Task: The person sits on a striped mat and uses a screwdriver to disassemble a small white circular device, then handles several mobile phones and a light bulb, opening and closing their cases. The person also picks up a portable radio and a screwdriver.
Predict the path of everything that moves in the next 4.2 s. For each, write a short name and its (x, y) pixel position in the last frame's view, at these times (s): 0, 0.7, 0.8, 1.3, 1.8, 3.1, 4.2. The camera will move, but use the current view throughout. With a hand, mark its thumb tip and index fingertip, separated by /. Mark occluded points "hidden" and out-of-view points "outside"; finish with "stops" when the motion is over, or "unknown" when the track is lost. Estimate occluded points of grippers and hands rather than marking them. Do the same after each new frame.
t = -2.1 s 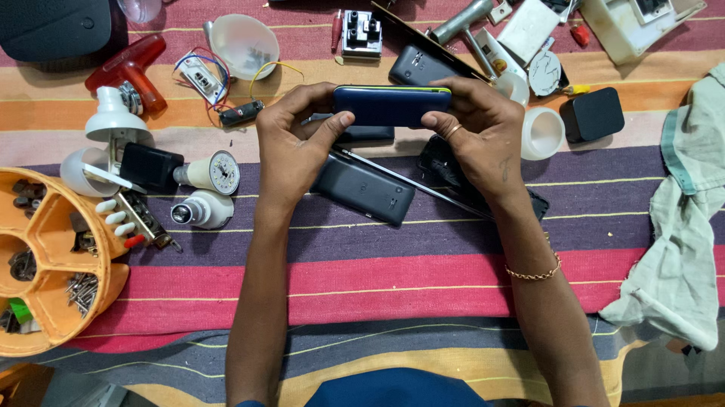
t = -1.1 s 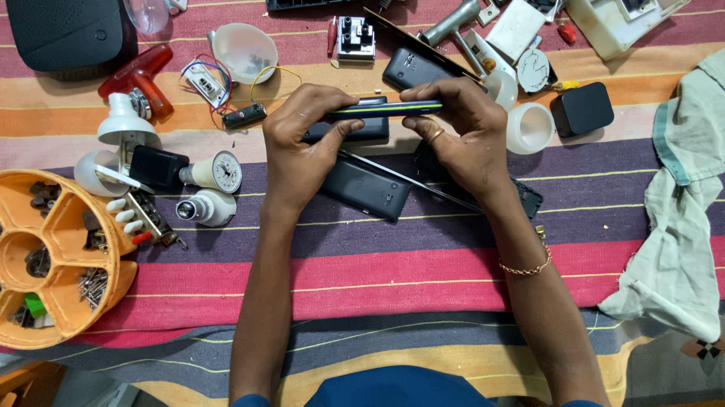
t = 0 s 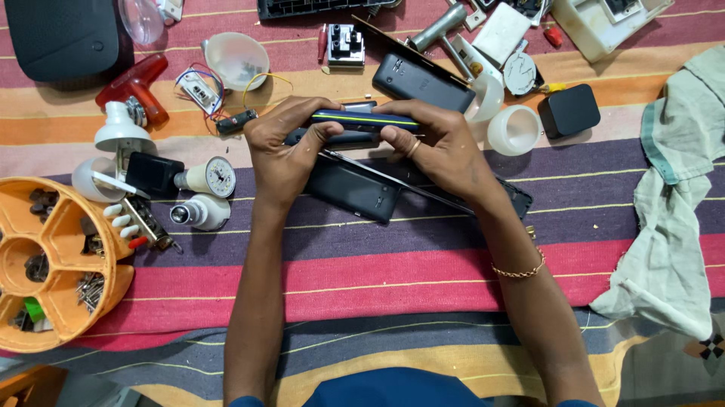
blue mobile phone: (365, 120) (360, 133) (364, 132) (391, 109) (398, 100) (416, 83) (416, 83)
black keypad phone: (338, 133) (338, 133) (338, 133) (338, 133) (338, 133) (283, 108) (277, 107)
long metal screwdriver shaft: (408, 185) (408, 185) (408, 185) (408, 185) (408, 185) (434, 203) (400, 158)
left hand: (343, 125)/(335, 104) (364, 143)/(364, 119) (349, 138)/(363, 115) (315, 103)/(316, 96) (216, 80)/(216, 78) (263, 84)/(296, 86) (293, 97)/(292, 74)
right hand: (386, 134)/(376, 113) (384, 141)/(375, 116) (386, 141)/(374, 117) (398, 124)/(392, 99) (402, 129)/(394, 100) (384, 125)/(380, 110) (377, 155)/(381, 136)

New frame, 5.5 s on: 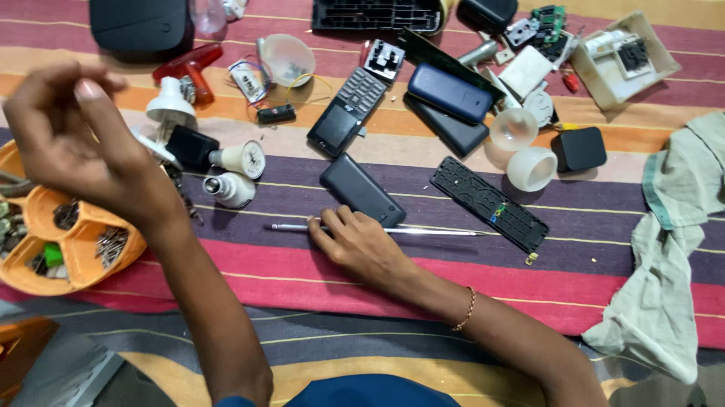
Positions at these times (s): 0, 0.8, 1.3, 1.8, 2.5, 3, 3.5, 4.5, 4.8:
long metal screwdriver shaft: (379, 230) (287, 254) (312, 176) (330, 173) (501, 251) (477, 231) (471, 183) (385, 100) (385, 100)
black and silver set-top box: (142, 23) (137, 1) (151, 4) (104, 39) (336, 211) (343, 212) stops
white funnel-shaped bulb housing: (170, 103) (170, 103) (170, 103) (170, 103) (170, 103) (170, 103) (170, 103) (169, 91) (185, 91)
left hand: (96, 90)/(92, 83) (195, 34)/outside (205, 62)/outside (135, 86)/outside (322, 195)/(323, 157) (212, 131)/(212, 122) (109, 121)/(111, 109) (174, 135)/(167, 126) (225, 135)/(212, 120)
right hand: (332, 239)/(314, 218) (242, 272)/(234, 256) (285, 171)/(274, 141) (302, 167)/(309, 159) (508, 169)/(498, 136) (509, 162)/(503, 145) (494, 141)/(486, 113) (535, 140)/(538, 126) (522, 131)/(508, 108)

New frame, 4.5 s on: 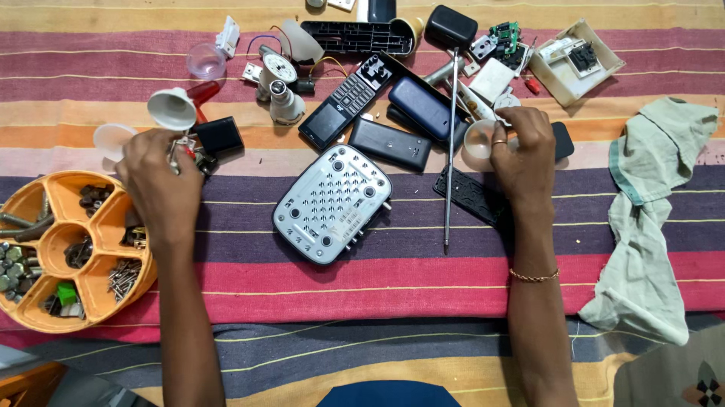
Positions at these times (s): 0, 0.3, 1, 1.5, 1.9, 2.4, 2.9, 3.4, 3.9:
metal T-handle socket wrench: (443, 74) (443, 74) (498, 61) (369, 93) (364, 102) (356, 110) (351, 96) stops
white funnel-shaped bulb housing: (173, 110) (189, 108) (252, 95) stops
left hand: (178, 148)/(171, 140) (225, 146)/(214, 132) (286, 155)/(288, 140) (363, 151)/(370, 133) (351, 145)/(357, 129) (345, 145)/(356, 127) (353, 141)/(357, 127) stops
right hand: (499, 126)/(500, 114) (488, 123)/(473, 105) (504, 81)/(512, 82) (364, 121)/(359, 112) (354, 123)/(351, 111) (350, 127)/(349, 119) (354, 122)/(351, 107) (348, 117)/(345, 76) (344, 112)/(343, 71)

